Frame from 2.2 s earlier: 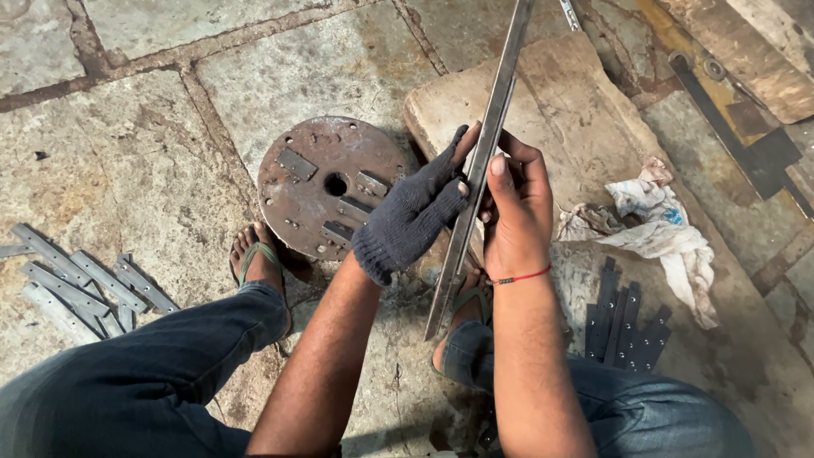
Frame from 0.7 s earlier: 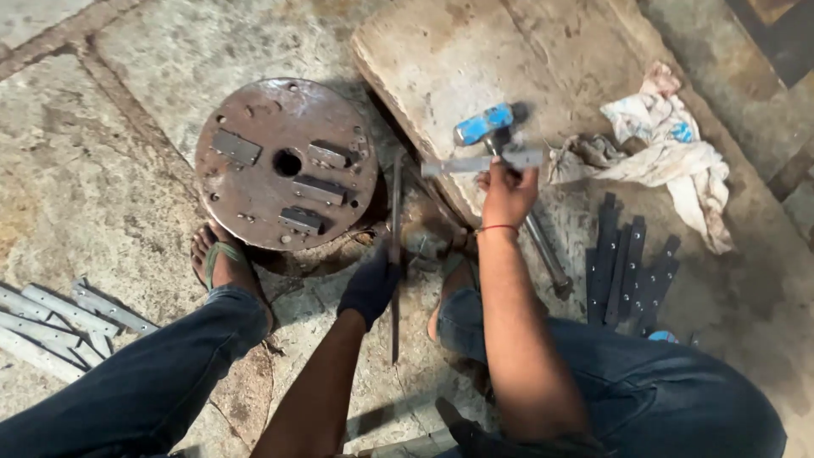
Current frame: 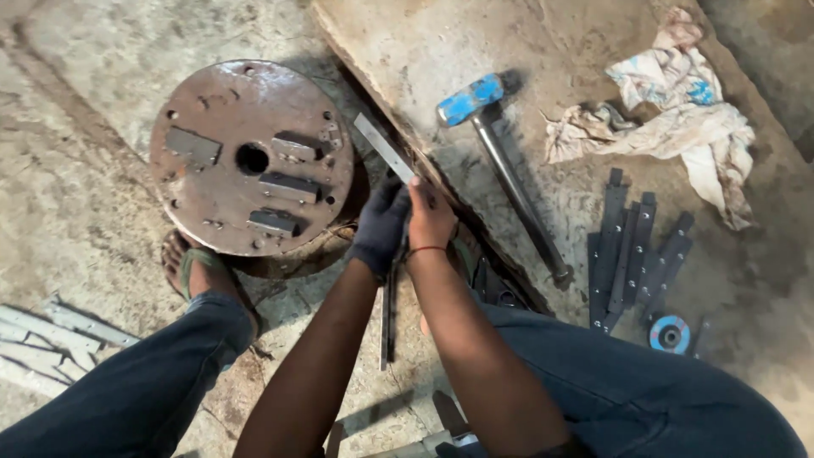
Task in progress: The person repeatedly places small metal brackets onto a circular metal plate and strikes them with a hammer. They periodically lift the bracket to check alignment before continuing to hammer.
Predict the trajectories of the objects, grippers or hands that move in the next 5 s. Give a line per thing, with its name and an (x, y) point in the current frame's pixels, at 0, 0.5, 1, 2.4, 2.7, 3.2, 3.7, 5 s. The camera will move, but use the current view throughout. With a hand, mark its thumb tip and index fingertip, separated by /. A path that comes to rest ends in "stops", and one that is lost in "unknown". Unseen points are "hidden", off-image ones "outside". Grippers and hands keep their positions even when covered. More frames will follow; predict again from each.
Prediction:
blue-headed hammer with steel handle: (511, 178) (511, 178) (480, 171) (474, 163) (458, 165) (445, 203) (525, 193) (515, 203)
flat gray metal bracket with holes: (389, 154) (410, 143) (418, 138) (431, 133) (424, 136) (423, 159) (422, 142) (434, 155)
left hand: (407, 192)/(407, 180) (393, 173)/(393, 162) (397, 174)/(401, 186) (403, 164)/(408, 176) (402, 165)/(407, 175) (414, 166)/(419, 178) (402, 178)/(411, 182) (416, 190)/(418, 201)
right hand: (419, 180)/(423, 180) (479, 194)/(512, 178) (470, 183)/(483, 193) (462, 163)/(465, 184) (452, 172)/(459, 195) (441, 192)/(446, 211) (512, 203)/(536, 190) (505, 208)/(526, 202)

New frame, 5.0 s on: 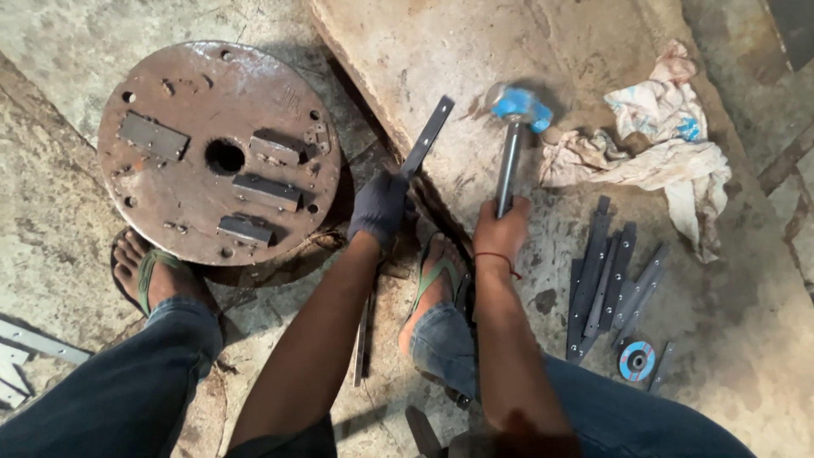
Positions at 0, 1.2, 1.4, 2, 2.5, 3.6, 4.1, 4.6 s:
blue-headed hammer with steel handle: (504, 197) (447, 204) (450, 202) (474, 179) (503, 176) (503, 156) stops
flat gray metal bracket with holes: (424, 141) (427, 142) (431, 144) (441, 132) (415, 166) outside outside outside
left hand: (403, 178)/(404, 189) (418, 159)/(407, 174) (418, 163)/(412, 178) (414, 172)/(411, 183) (406, 208)/(408, 216) outside outside/(13, 360) (87, 298)/(93, 300)
right hand: (493, 202)/(514, 197) (437, 205)/(440, 218) (437, 200)/(443, 216) (468, 177)/(471, 194) (489, 183)/(505, 181) (386, 202)/(387, 195) (376, 216)/(377, 210) (392, 185)/(395, 174)

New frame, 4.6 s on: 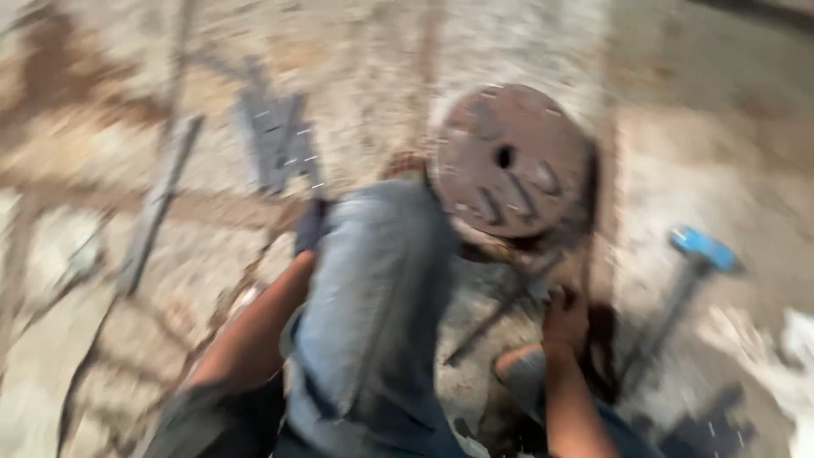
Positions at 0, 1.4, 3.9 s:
right hand: (559, 291)/(562, 287) outside unknown

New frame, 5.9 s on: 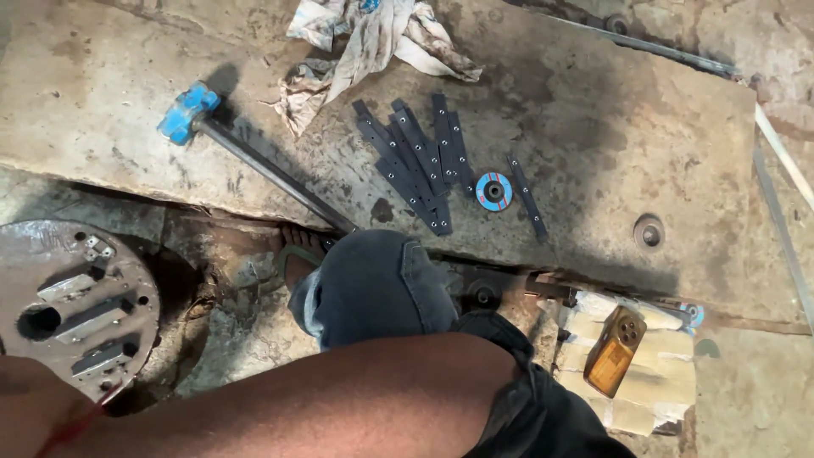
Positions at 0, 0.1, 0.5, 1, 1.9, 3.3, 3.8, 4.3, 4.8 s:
long square steel bar: hidden hidden hidden outside outside outside outside outside (109, 352)
flat gray metal bracket with holes: hidden hidden outside outside outside outside outside outside (89, 320)
left hand: (116, 259)/(140, 261) (109, 261)/(135, 261) outside outside outside outside outside outside (149, 325)/(149, 309)
right hand: outside outside outside outside outside outside outside outside (117, 347)/(81, 309)

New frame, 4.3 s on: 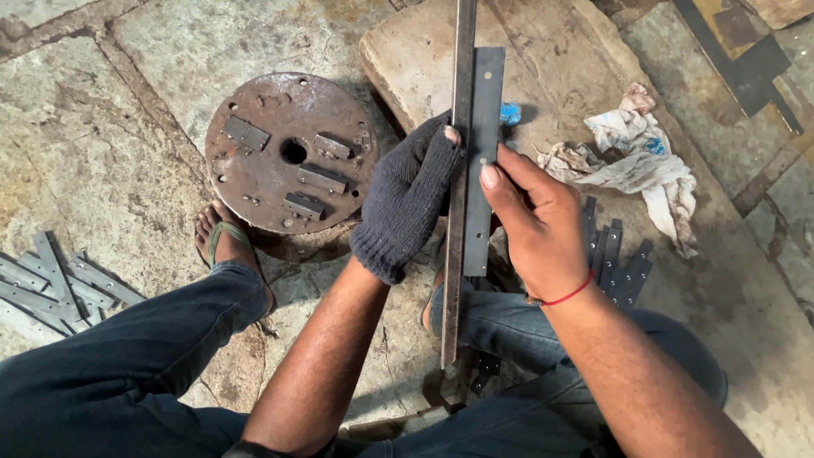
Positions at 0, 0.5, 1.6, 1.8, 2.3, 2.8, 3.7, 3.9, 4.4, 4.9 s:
long square steel bar: (458, 153) (425, 193) (390, 302) stops
blue-headed hammer with steel handle: (509, 118) (509, 118) (509, 118) (509, 118) (496, 172) (311, 204) (303, 225) (304, 234) (303, 226) (301, 211)
flat gray metal bracket with holes: (482, 162) (458, 172) (327, 202) (325, 194) (324, 198) (320, 189) (329, 194) (328, 197) (332, 195) (331, 184)
left hand: (453, 130)/(471, 119) (434, 201)/(427, 196) (307, 220)/(300, 206) (302, 223)/(302, 222) (300, 223)/(298, 231) (301, 223)/(303, 225) (308, 218)/(311, 220) (310, 217)/(313, 220) (313, 225)/(314, 232) (315, 216)/(315, 224)
right hand: (485, 176)/(482, 144) (455, 193)/(455, 165) (343, 198)/(334, 195) (390, 175)/(411, 153) (508, 180)/(522, 184) (376, 218)/(391, 236) (372, 239)/(388, 247) (368, 250)/(384, 260) (368, 246)/(390, 256) (370, 228)/(389, 235)

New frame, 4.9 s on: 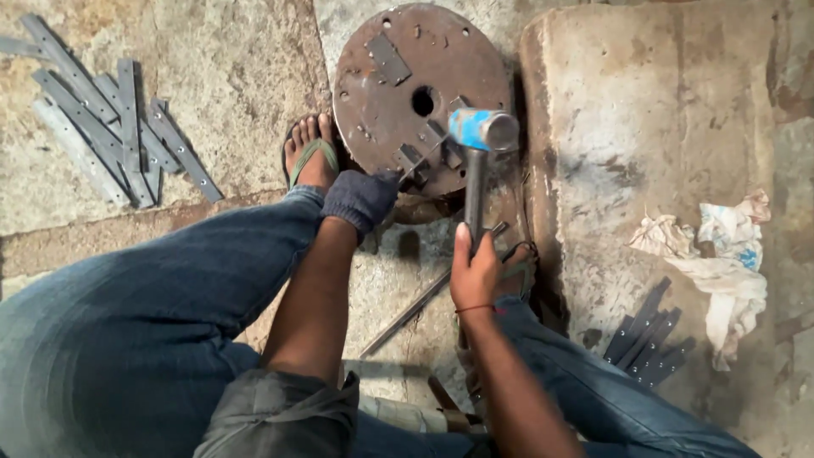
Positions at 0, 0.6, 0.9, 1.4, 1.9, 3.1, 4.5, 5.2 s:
blue-headed hammer with steel handle: (473, 232) (456, 235) (447, 232) (443, 247) (444, 246) (455, 245) (449, 252) (457, 246)
flat gray metal bracket with holes: (425, 156) (408, 170) (405, 169) (415, 174) (418, 164) (416, 168) (420, 163) (425, 164)
left hand: (396, 182)/(387, 187) (351, 179)/(338, 158) (367, 190)/(362, 183) (390, 190)/(389, 193) (400, 174)/(393, 172) (382, 189)/(373, 200) (405, 181)/(393, 175) (391, 191)/(388, 194)
right hand: (460, 232)/(468, 243) (448, 230)/(457, 245) (447, 229)/(455, 244) (438, 246)/(446, 260) (437, 247)/(445, 264) (450, 241)/(457, 254) (444, 250)/(446, 268) (446, 244)/(452, 256)

